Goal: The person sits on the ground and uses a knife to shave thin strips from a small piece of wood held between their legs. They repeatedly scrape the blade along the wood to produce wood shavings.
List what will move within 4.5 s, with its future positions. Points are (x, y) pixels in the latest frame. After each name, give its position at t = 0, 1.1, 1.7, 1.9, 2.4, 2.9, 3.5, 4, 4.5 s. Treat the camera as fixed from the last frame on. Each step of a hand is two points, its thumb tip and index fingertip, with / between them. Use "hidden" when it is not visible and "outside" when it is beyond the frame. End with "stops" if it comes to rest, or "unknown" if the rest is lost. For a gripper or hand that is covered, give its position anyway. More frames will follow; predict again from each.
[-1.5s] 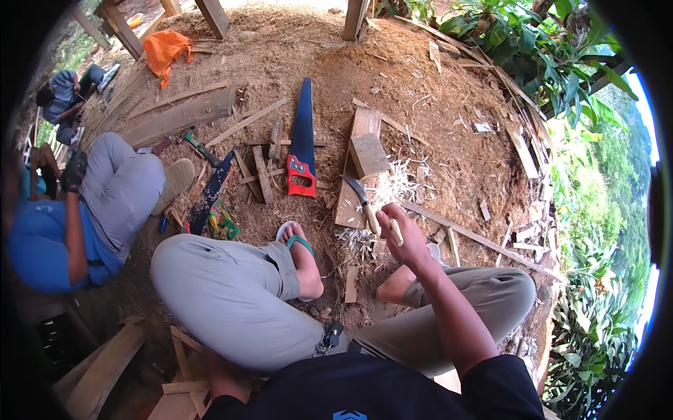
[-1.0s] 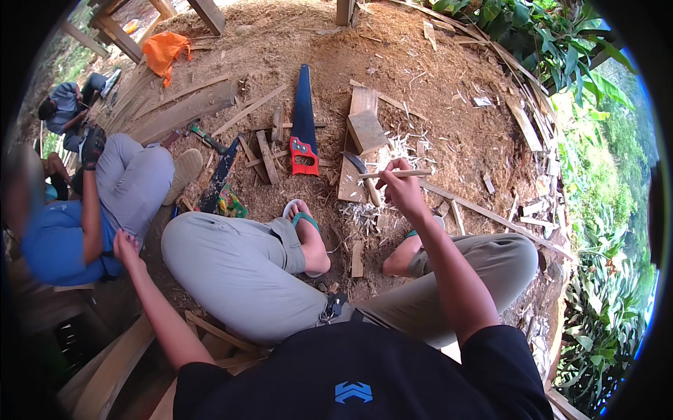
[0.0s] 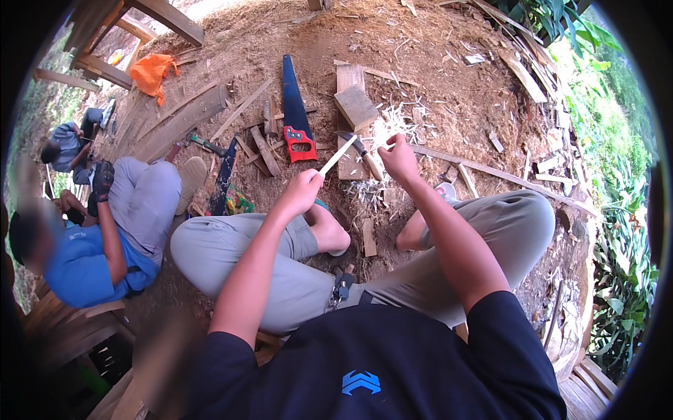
thin pale wooden stick: (335, 156) (281, 122) (276, 122) (280, 122) (278, 124) (281, 120) (289, 122) (335, 159) (340, 177)
curved knife with wooden handle: (364, 153) (389, 163) (394, 160) (374, 182) (373, 177) (356, 173) (358, 158) (396, 150) (363, 174)
left hand: (321, 175)/(318, 186) (282, 140)/(292, 146) (277, 139)/(288, 145) (280, 139)/(291, 145) (279, 139)/(288, 145) (282, 138)/(290, 141) (287, 141)/(296, 147) (325, 172)/(324, 177) (330, 184)/(326, 191)
right hand: (381, 146)/(390, 143) (390, 171)/(396, 180) (399, 170)/(404, 173) (387, 183)/(391, 184) (388, 178)/(392, 180) (367, 176)/(371, 178) (370, 163)/(374, 167) (417, 164)/(418, 166) (372, 177)/(384, 189)

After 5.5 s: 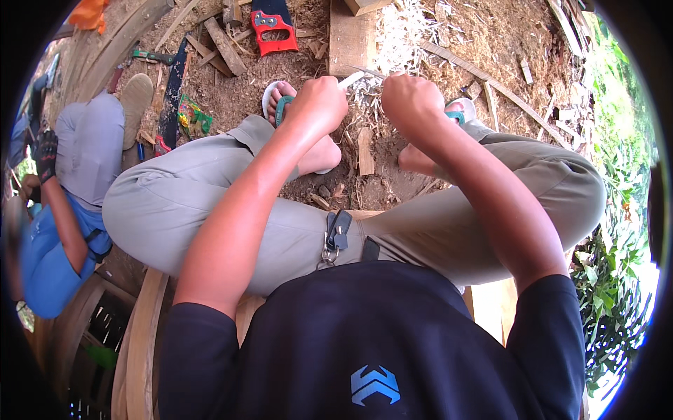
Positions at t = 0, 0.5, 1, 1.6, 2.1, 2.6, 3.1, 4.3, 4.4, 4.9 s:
thin pale wooden stick: (349, 81) (336, 74) (333, 69) (330, 67) (331, 71) (332, 65) (329, 71) (336, 72) stops
curved knife with wooden handle: (376, 75) (364, 77) (358, 93) (345, 88) (356, 79) (348, 88) (350, 69) (366, 69) (361, 72) (353, 96)
left hand: (343, 89)/(333, 97) (332, 85)/(321, 96) (331, 89)/(332, 97) (328, 83)/(328, 90) (330, 83)/(336, 91) (328, 82)/(329, 88) (326, 84)/(330, 92) (330, 85)/(330, 97) stops
right hand: (396, 100)/(400, 101) (379, 91)/(393, 101) (369, 106)/(381, 117) (356, 104)/(371, 117) (362, 101)/(378, 108) (359, 100)/(371, 115) (358, 89)/(372, 98) (373, 91)/(384, 98) (369, 94)/(382, 101) (363, 113)/(377, 125)

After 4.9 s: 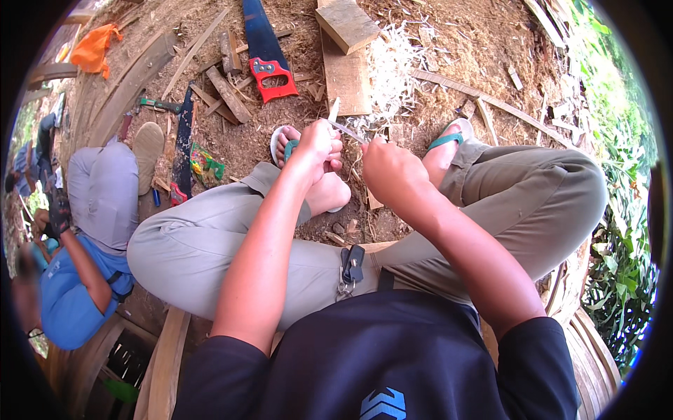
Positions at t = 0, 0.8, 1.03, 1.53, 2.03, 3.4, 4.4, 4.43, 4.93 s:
thin pale wooden stick: (333, 112) (334, 112) (334, 109) (333, 111) (337, 110) (342, 116) (342, 72) (343, 73) (378, 89)
curved knife with wooden handle: (353, 134) (353, 133) (347, 124) (354, 130) (354, 125) (369, 123) (401, 30) (400, 32) (413, 26)
left hand: (333, 130)/(332, 136) (334, 128)/(335, 134) (333, 128)/(335, 134) (333, 129)/(338, 136) (339, 128)/(345, 139) (347, 125)/(359, 148) (345, 89)/(355, 108) (346, 89)/(356, 108) (383, 115)/(380, 123)
right hand: (365, 150)/(380, 159) (365, 148)/(380, 158) (366, 139)/(375, 145) (369, 143)/(381, 147) (365, 138)/(379, 148) (371, 130)/(384, 139) (385, 55)/(402, 62) (382, 55)/(398, 62) (387, 51)/(407, 53)

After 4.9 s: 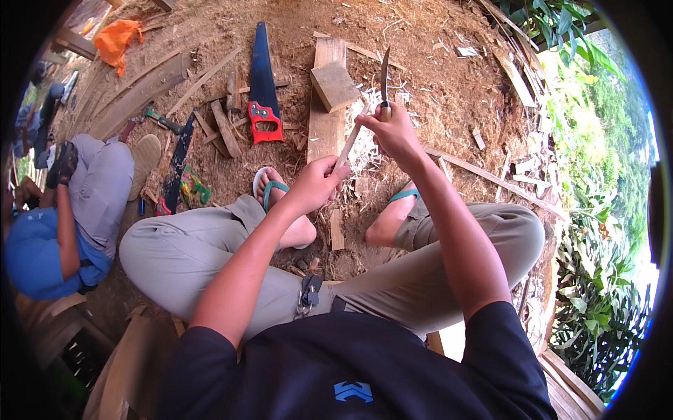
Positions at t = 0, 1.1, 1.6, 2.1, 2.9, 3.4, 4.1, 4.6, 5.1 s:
thin pale wooden stick: (348, 147) (318, 156) (317, 156) (320, 165) stops
curved knife with wooden handle: (384, 97) (336, 167) (335, 174) (340, 157) (340, 160) (336, 177) (336, 174) (347, 151) (333, 168)
left hand: (349, 169)/(346, 176) (312, 173)/(314, 190) (310, 171)/(312, 188) (318, 180)/(320, 188) (319, 176)/(321, 195) (317, 174)/(321, 195) (317, 172)/(321, 195) (315, 175)/(319, 185) (317, 174)/(318, 188)
right hand: (359, 117)/(376, 119) (348, 172)/(364, 182) (351, 188)/(359, 191) (355, 179)/(361, 175) (354, 181)/(360, 177) (352, 195)/(359, 193) (347, 190)/(359, 192) (359, 175)/(362, 172) (347, 188)/(353, 183)

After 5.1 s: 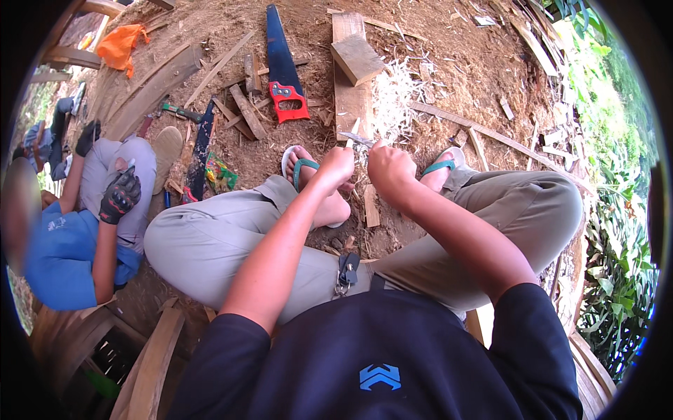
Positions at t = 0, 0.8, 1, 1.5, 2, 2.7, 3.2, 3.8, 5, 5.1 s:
thin pale wooden stick: (351, 136) (355, 137) (353, 141) (355, 137) (357, 135) (353, 135) (353, 138) (354, 120) (375, 101) (377, 98)
curved knife with wooden handle: (364, 142) (376, 127) (372, 131) (380, 128) (382, 128) (367, 144) (366, 143) (377, 107) (407, 59) (410, 57)
left hand: (348, 148)/(349, 163) (352, 149)/(354, 165) (352, 150)/(353, 167) (355, 150)/(354, 168) (358, 150)/(360, 168) (355, 150)/(358, 170) (354, 150)/(355, 168) (354, 138)/(355, 153) (380, 132)/(376, 136) (382, 132)/(380, 138)
right hand: (380, 161)/(386, 156) (390, 146)/(397, 146) (387, 152)/(392, 150) (389, 143)/(398, 148) (390, 144)/(399, 147) (377, 154)/(391, 160) (376, 154)/(389, 158) (388, 113)/(401, 127) (380, 82)/(401, 82) (382, 79)/(402, 80)

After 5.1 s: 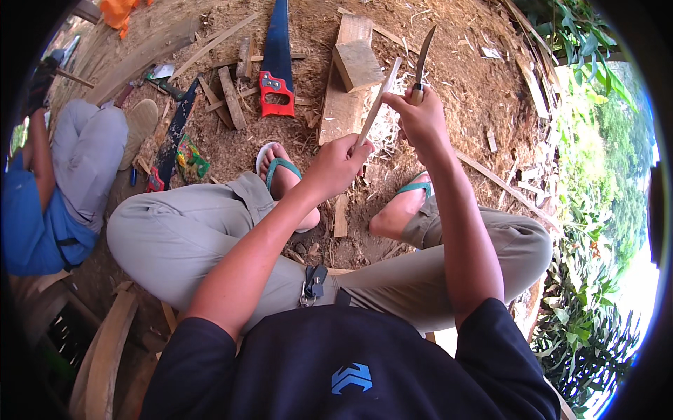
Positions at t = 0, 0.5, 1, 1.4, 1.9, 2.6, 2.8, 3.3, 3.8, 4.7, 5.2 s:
thin pale wooden stick: (373, 112) (362, 111) (358, 121) (335, 139) (335, 136) (336, 142) (338, 143) (341, 145) (338, 139) (344, 147) (341, 151)
curved knife with wooden handle: (419, 79) (397, 86) (381, 98) (363, 154) (349, 156) (356, 149) (355, 164) (363, 130) (353, 152) (367, 136) (362, 148)
left hand: (371, 147)/(367, 152) (370, 140)/(374, 148) (344, 138)/(346, 147) (329, 151)/(332, 167) (329, 151)/(333, 171) (329, 162)/(335, 171) (334, 161)/(338, 178) (338, 161)/(340, 178) (336, 160)/(338, 178) (340, 163)/(336, 169) (341, 162)/(336, 168)
right hand: (385, 95)/(404, 100) (369, 111)/(385, 107) (365, 121)/(380, 124) (373, 163)/(386, 174) (368, 175)/(375, 177) (367, 157)/(382, 165) (367, 173)/(382, 180) (373, 143)/(384, 149) (367, 167)/(377, 170) (376, 153)/(384, 157) (373, 157)/(386, 166)

